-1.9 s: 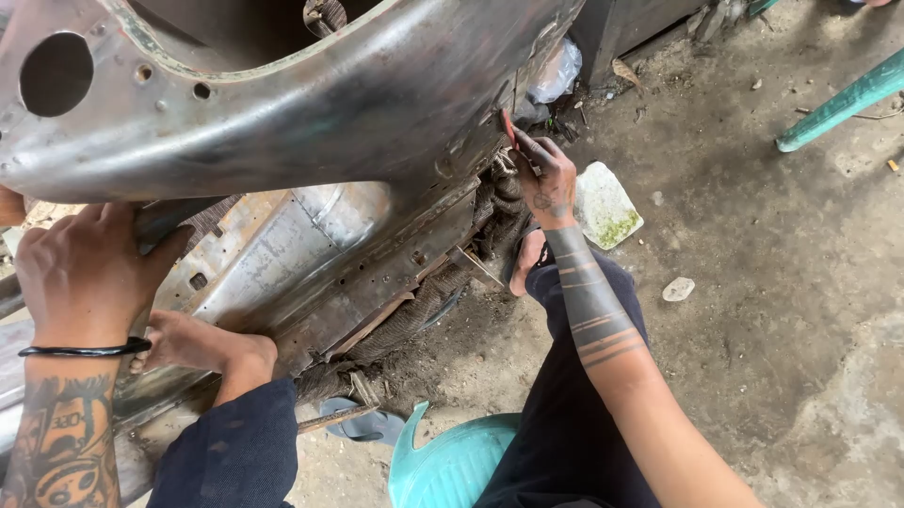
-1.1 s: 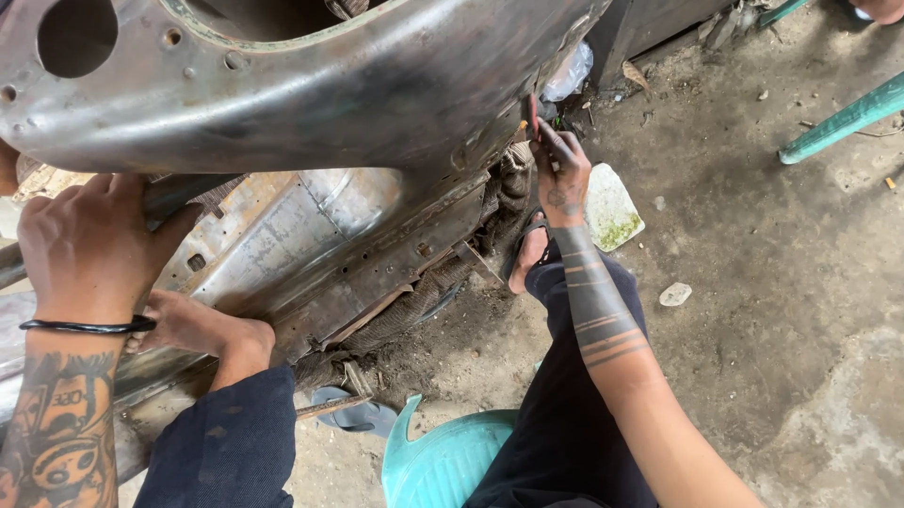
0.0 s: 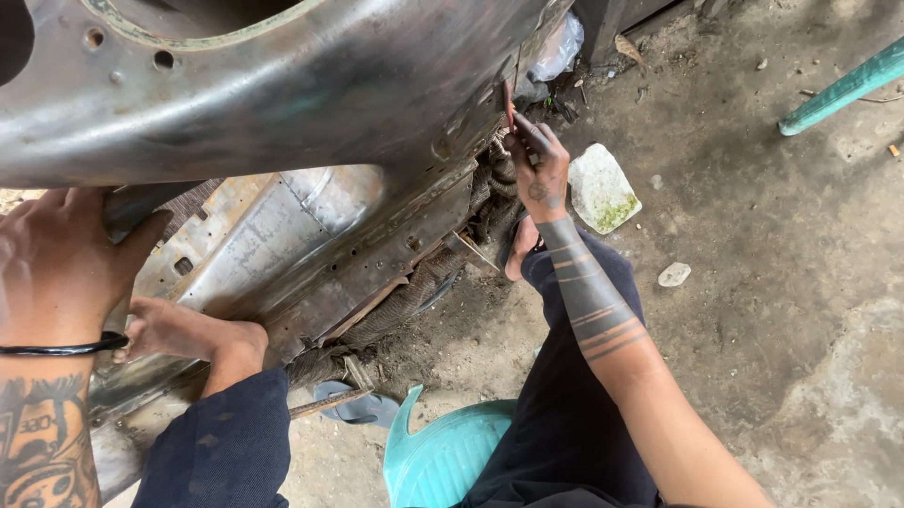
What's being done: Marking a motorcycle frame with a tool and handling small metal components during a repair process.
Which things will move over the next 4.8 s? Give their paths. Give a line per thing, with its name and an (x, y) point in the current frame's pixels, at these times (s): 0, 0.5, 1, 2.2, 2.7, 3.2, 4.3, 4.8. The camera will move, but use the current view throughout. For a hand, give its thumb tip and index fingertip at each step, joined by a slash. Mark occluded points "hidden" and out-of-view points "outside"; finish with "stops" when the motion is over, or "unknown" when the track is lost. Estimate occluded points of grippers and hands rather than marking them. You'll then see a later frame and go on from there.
small red-handled wire brush: (510, 116) (462, 165) (484, 251) (472, 183) (472, 187) (394, 253) (385, 312) (541, 273)
left hand: (160, 214)/(109, 199) (175, 212)/(101, 207) (131, 239)/(39, 214) (95, 281)/(1, 250) unknown
right hand: (507, 140)/(515, 115) (477, 182)/(474, 160) (491, 264)/(486, 249) (502, 184)/(483, 170) (469, 201)/(467, 189) (408, 253)/(405, 258) (384, 322)/(383, 320) (538, 284)/(531, 279)

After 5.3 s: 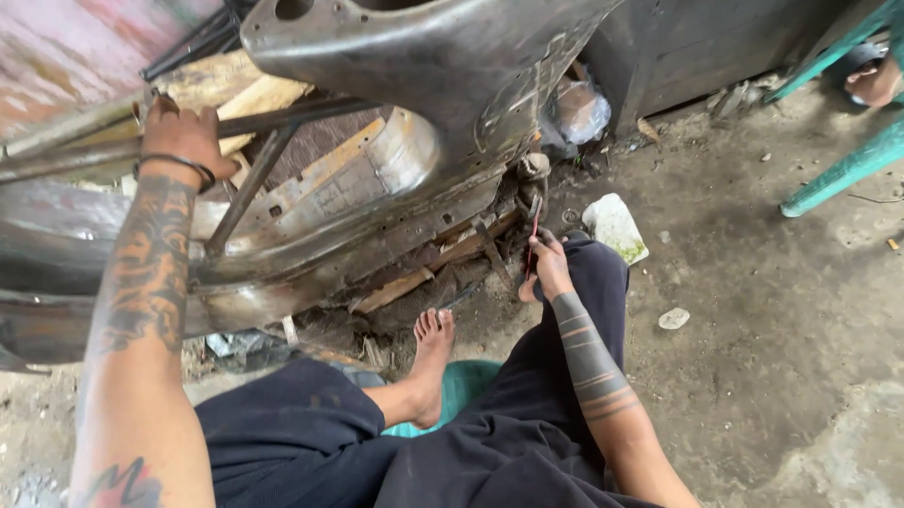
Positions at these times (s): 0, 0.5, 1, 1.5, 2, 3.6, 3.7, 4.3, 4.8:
small red-handled wire brush: (534, 230) (528, 225) (515, 225) (527, 239) (488, 214) (470, 223) (467, 219) (523, 183) (559, 175)
left hand: (242, 163)/(212, 116) (254, 150)/(208, 167) (226, 182)/(202, 189) unknown
right hand: (533, 236)/(529, 228) (532, 234)/(525, 233) (522, 236)/(521, 234) (532, 248)/(534, 241) (501, 222)/(502, 215) (487, 239)/(488, 238) (473, 226)/(468, 225) (513, 198)/(509, 200) (551, 190)/(543, 183)

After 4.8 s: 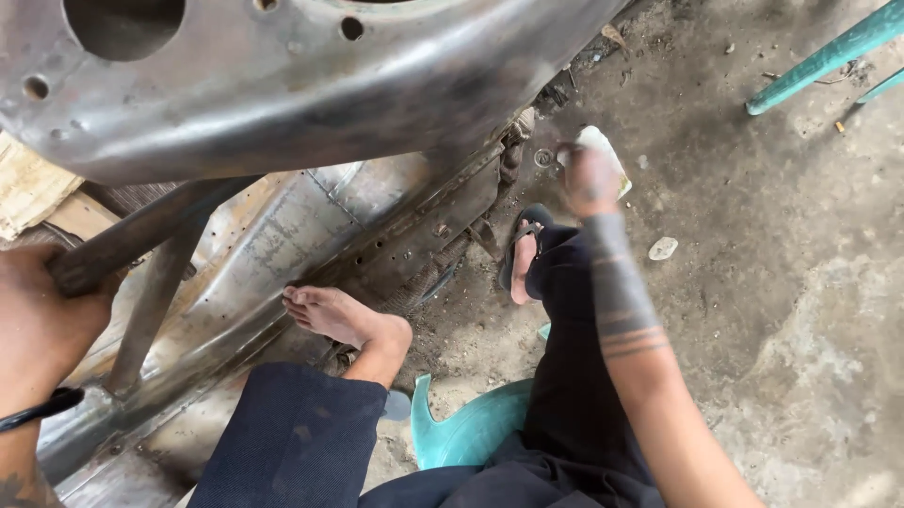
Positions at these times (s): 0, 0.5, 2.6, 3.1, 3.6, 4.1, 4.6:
small red-handled wire brush: (568, 150) (601, 120) (479, 22) (324, 45) outside outside outside
left hand: (111, 268)/(80, 298) (118, 269)/(87, 289) (265, 180)/(196, 198) (265, 184)/(197, 195) (267, 185)/(198, 192) (266, 182)/(201, 194) (267, 186)/(206, 183)
right hand: (561, 172)/(547, 162) (600, 156)/(594, 162) (611, 27)/outside (424, 45)/outside outside outside outside

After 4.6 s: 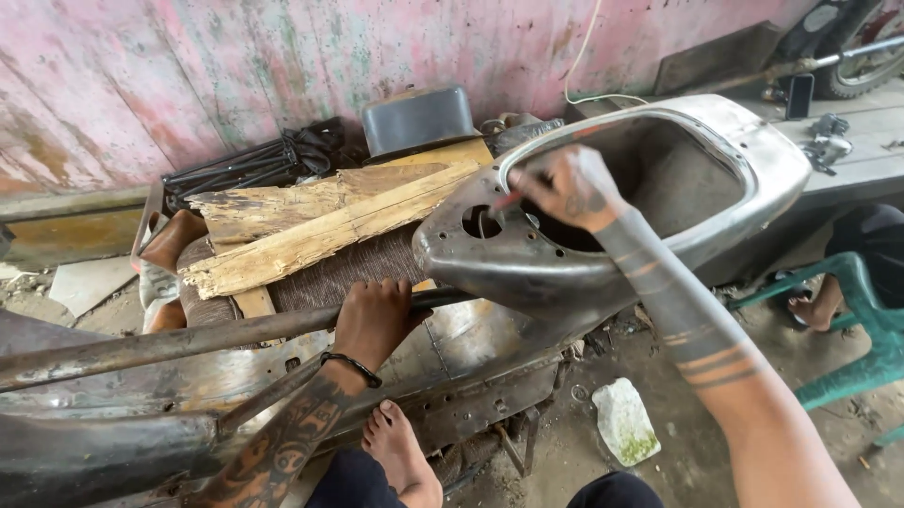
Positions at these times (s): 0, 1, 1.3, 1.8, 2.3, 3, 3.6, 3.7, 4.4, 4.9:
small red-handled wire brush: (508, 200) (550, 210) (548, 215) (546, 215) (547, 214) (545, 208) (540, 183) (540, 192) stops
left hand: (424, 315)/(395, 300) (423, 310)/(396, 300) (414, 305)/(395, 301) (409, 302)/(397, 302) (425, 307)/(395, 302) stops
right hand: (523, 167)/(544, 186) (558, 181)/(579, 193) (550, 180)/(577, 196) (557, 173)/(581, 192) (561, 175)/(585, 193) (549, 174)/(566, 192) (546, 154)/(579, 182) (539, 154)/(578, 182) stops

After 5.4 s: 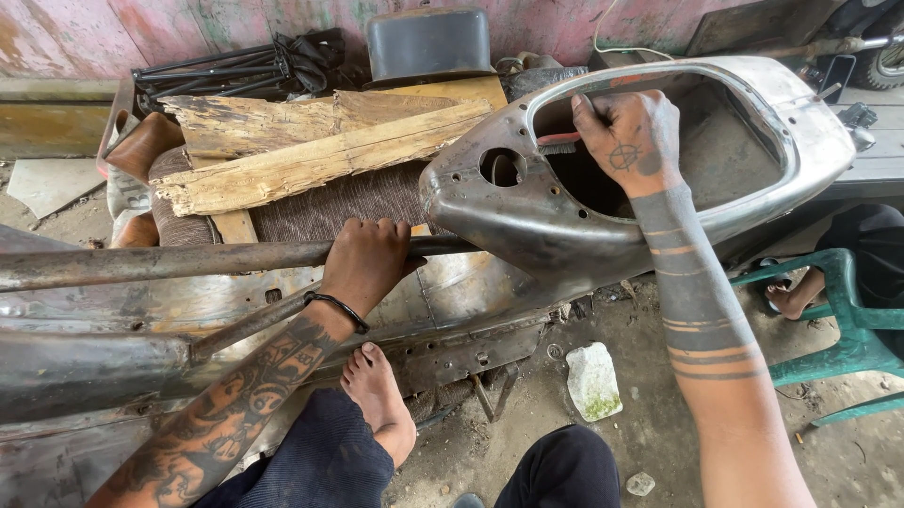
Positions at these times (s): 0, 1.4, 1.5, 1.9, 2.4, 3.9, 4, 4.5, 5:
small red-handled wire brush: (565, 138) (565, 122) (560, 118) (548, 112) (557, 93) (575, 76) (575, 77) (566, 89) (563, 92)
left hand: (425, 259)/(390, 246) (415, 199)/(394, 179) (431, 154)/(418, 139) (536, 119)/(530, 108) (539, 95)/(544, 94) (546, 120)/(567, 50) (546, 119)/(565, 53) (539, 104)/(552, 82) (543, 106)/(539, 67)
right hand: (575, 96)/(618, 140) (578, 97)/(605, 139) (575, 105)/(601, 134) (560, 110)/(588, 126) (571, 96)/(596, 124) (592, 79)/(586, 122) (592, 79)/(586, 123) (583, 88)/(584, 130) (580, 88)/(594, 129)

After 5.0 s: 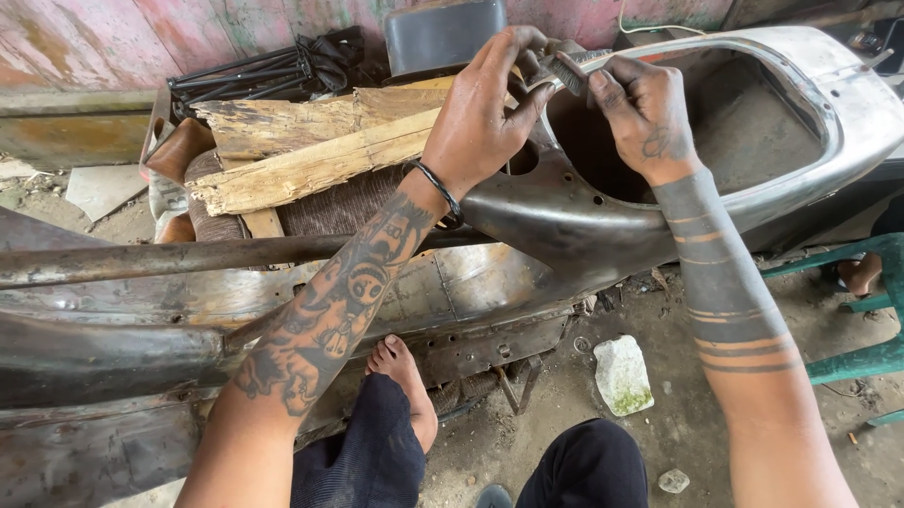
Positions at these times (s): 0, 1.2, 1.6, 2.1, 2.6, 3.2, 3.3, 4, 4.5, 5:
small red-handled wire brush: (575, 75) (568, 83) (567, 83) (569, 80) (563, 95) (562, 96) (575, 84) (850, 269) (523, 375) (570, 341)
left hand: (553, 90)/(547, 50) (539, 77)/(541, 83) (531, 84)/(538, 89) (539, 71)/(539, 74) (529, 91)/(528, 100) (527, 102)/(516, 110) (525, 100)/(514, 111) (526, 109)/(513, 120) (442, 108)/(408, 118) (354, 185)/(342, 175)
right hand: (593, 69)/(609, 111) (581, 82)/(613, 111) (584, 80)/(608, 109) (583, 79)/(610, 109) (573, 90)/(596, 111) (578, 88)/(591, 111) (588, 79)/(594, 104) (839, 286)/(839, 288) (530, 385)/(526, 367) (572, 361)/(576, 354)

